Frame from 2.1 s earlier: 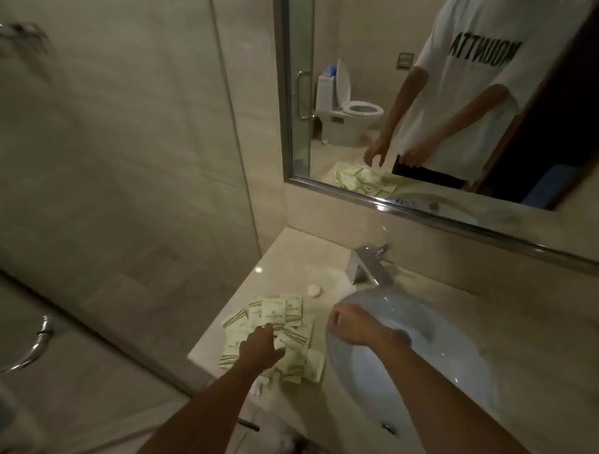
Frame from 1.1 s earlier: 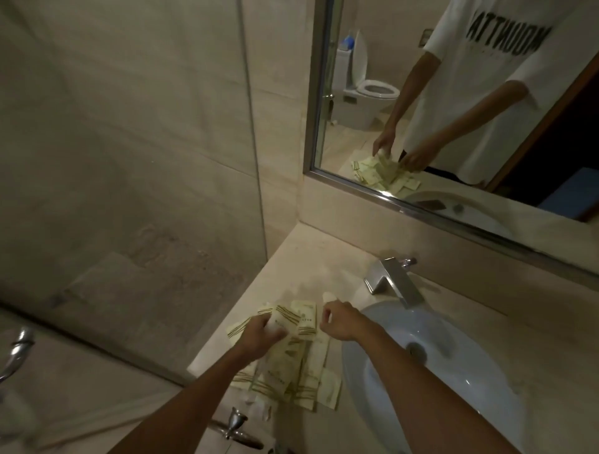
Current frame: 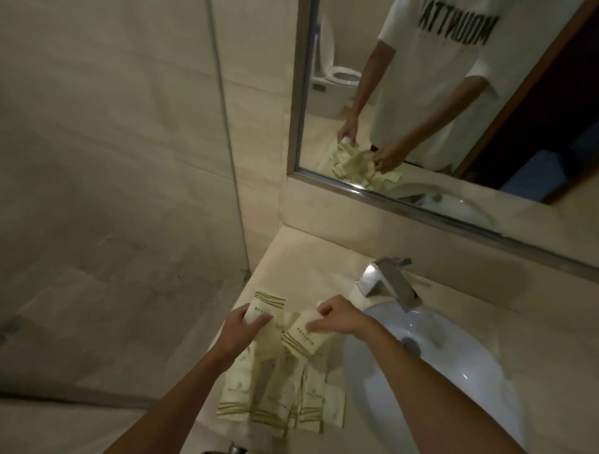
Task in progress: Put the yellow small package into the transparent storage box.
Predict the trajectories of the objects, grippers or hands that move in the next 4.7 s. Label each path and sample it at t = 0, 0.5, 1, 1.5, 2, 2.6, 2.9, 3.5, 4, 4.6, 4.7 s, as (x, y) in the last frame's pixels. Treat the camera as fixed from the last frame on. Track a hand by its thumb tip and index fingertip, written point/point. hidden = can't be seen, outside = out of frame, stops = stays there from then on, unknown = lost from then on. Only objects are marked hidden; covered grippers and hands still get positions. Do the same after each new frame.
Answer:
small yellow striped packet: (265, 314) (401, 344) (515, 374) (513, 385) (530, 403) (565, 433) (557, 432) (553, 426) stops
small yellow striped packet: (306, 335) (453, 376) (594, 426) (568, 433) (553, 430) hidden hidden hidden hidden hidden hidden
left hand: (271, 314)/(271, 309) (410, 346)/(408, 335) (526, 383)/(517, 378) (526, 399)/(506, 372) (527, 405)/(514, 384) (541, 410)/(557, 408) (539, 410)/(546, 399) (491, 368)/(498, 369) (387, 352)/(388, 350) (288, 354)/(270, 344) (281, 347)/(258, 337)
right hand: (307, 330)/(326, 327) (461, 369)/(463, 366) outside (588, 446)/(584, 422) (569, 440)/(569, 415) outside outside outside/(588, 402) (484, 355)/(474, 354) (356, 346)/(352, 353) (344, 345)/(340, 349)

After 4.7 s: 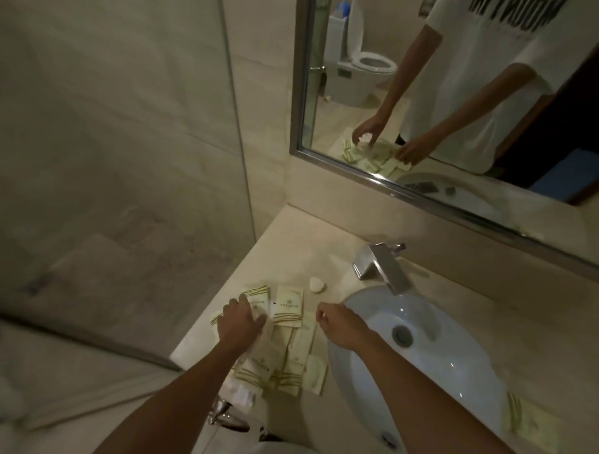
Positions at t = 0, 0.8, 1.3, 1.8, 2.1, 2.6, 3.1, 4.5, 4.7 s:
small yellow striped packet: (256, 301) (255, 288) (237, 282) (286, 282) (339, 296) (449, 354) (486, 376) (535, 428) (534, 427)
small yellow striped packet: (288, 306) (288, 306) (285, 303) (326, 305) (387, 341) (523, 417) (540, 422) hidden hidden
left hand: (266, 315)/(246, 304) (257, 292)/(254, 291) (239, 286)/(238, 283) (284, 285)/(282, 286) (334, 303)/(332, 306) (447, 356)/(439, 347) (485, 378)/(479, 364) (523, 405)/(528, 395) (509, 390)/(515, 385)
right hand: (323, 317)/(320, 321) (290, 298)/(299, 297) (276, 304)/(297, 291) (325, 300)/(338, 294) (383, 338)/(399, 324) (526, 420)/(548, 421) (551, 426)/(565, 423) outside outside

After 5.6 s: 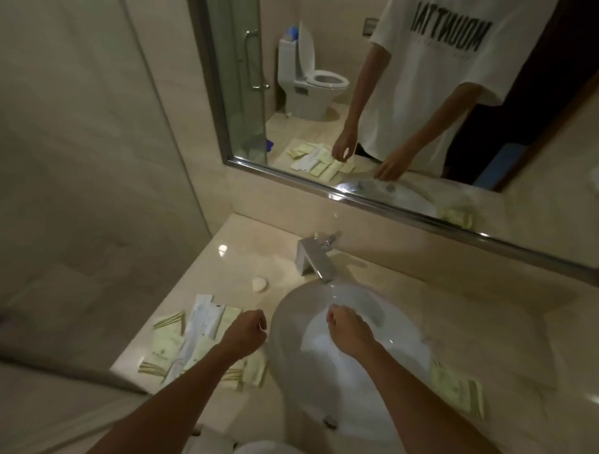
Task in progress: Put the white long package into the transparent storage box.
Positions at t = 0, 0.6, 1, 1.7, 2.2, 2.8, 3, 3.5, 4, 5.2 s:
small yellow striped packet: (201, 352) (201, 352) (202, 359) (141, 324) (111, 319) (136, 299) (183, 292) (303, 297) (398, 331) (472, 356)
small yellow striped packet: (160, 354) (160, 354) (160, 354) (160, 354) (149, 361) (178, 311) (229, 302) (350, 321) (470, 363) (501, 400)
left hand: (259, 333)/(264, 329) (209, 366)/(191, 338) (209, 366)/(198, 348) (146, 312)/(140, 311) (123, 330)/(109, 324) (143, 311)/(138, 303) (189, 302)/(183, 301) (299, 310)/(295, 307) (386, 336)/(384, 338) (455, 356)/(459, 351)
right hand: (334, 316)/(331, 318) (251, 339)/(251, 338) (248, 338)/(248, 337) (186, 339)/(186, 330) (166, 360)/(152, 354) (188, 314)/(188, 308) (235, 307)/(238, 299) (353, 326)/(361, 325) (475, 372)/(472, 365) (524, 400)/(510, 376)

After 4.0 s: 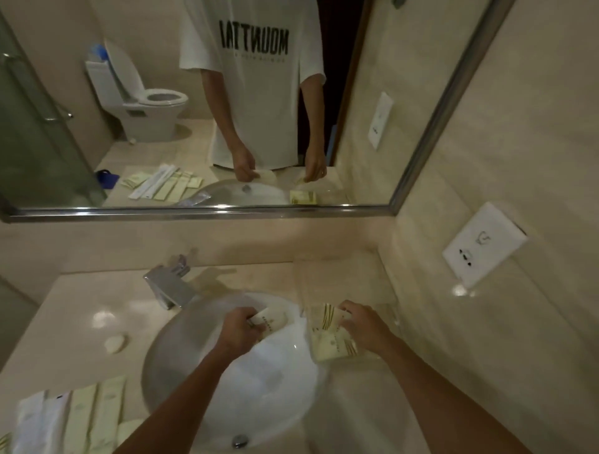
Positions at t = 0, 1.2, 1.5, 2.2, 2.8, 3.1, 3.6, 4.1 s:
small yellow striped packet: (269, 319) (336, 311) (371, 321) (375, 336) stops
small yellow striped packet: (335, 316) (371, 332) hidden hidden hidden hidden hidden hidden
left hand: (262, 329)/(259, 332) (327, 316)/(328, 310) (352, 315)/(356, 316) (367, 329)/(364, 317) (369, 338)/(372, 317) (359, 319)/(360, 313) (250, 324)/(252, 325) (100, 423)/(107, 416)
right hand: (340, 322)/(338, 317) (384, 324)/(372, 310) (400, 300)/(396, 299) (403, 314)/(396, 311) (399, 309)/(394, 306) (388, 306)/(384, 305) (302, 304)/(298, 306) (169, 358)/(170, 364)

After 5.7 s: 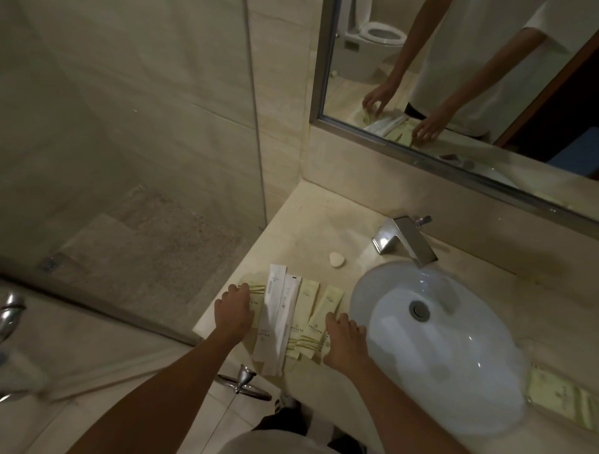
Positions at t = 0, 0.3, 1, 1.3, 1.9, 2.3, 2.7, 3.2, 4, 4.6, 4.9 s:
small yellow striped packet: (252, 301) (250, 300) (278, 269) (340, 268) (481, 313) (553, 344) (578, 349) (568, 356) (584, 368) outside outside
small yellow striped packet: (327, 349) (322, 342) (355, 330) (400, 330) (530, 369) (591, 390) (597, 417) (578, 415) (574, 410) hidden hidden
left hand: (250, 308)/(247, 297) (247, 303)/(246, 299) (274, 282)/(278, 256) (330, 278)/(337, 270) (471, 316)/(471, 306) (544, 336)/(547, 333) (569, 341)/(573, 339) (561, 348)/(564, 344) (574, 359)/(578, 356) outside outside
right hand: (328, 354)/(328, 322) (321, 354)/(326, 328) (354, 326)/(359, 313) (412, 330)/(416, 323) (571, 392)/(570, 385) outside outside outside outside outside outside

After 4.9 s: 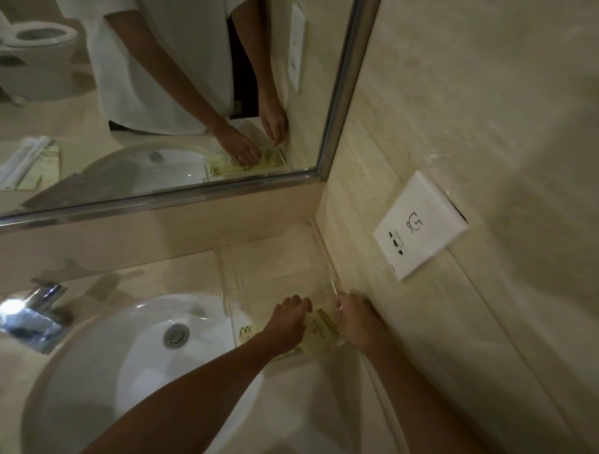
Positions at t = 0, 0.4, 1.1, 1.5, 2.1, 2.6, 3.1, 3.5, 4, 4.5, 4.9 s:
small yellow striped packet: (319, 328) (323, 331) (318, 328) (316, 329) (303, 332) stops
long yellow striped packet: outside outside outside outside outside outside outside outside outside (34, 440) (70, 401)
left hand: (301, 323)/(309, 309) (320, 351)/(321, 310) (303, 339)/(309, 318) (300, 337)/(300, 318) (191, 336)/(194, 334) outside/(15, 448) outside outside outside outside outside
right hand: (339, 305)/(335, 308) (337, 308)/(334, 312) (336, 309)/(334, 312) (332, 308)/(332, 311) (261, 312)/(259, 313) (90, 382)/(97, 383) outside outside outside outside (53, 413)/(29, 406)

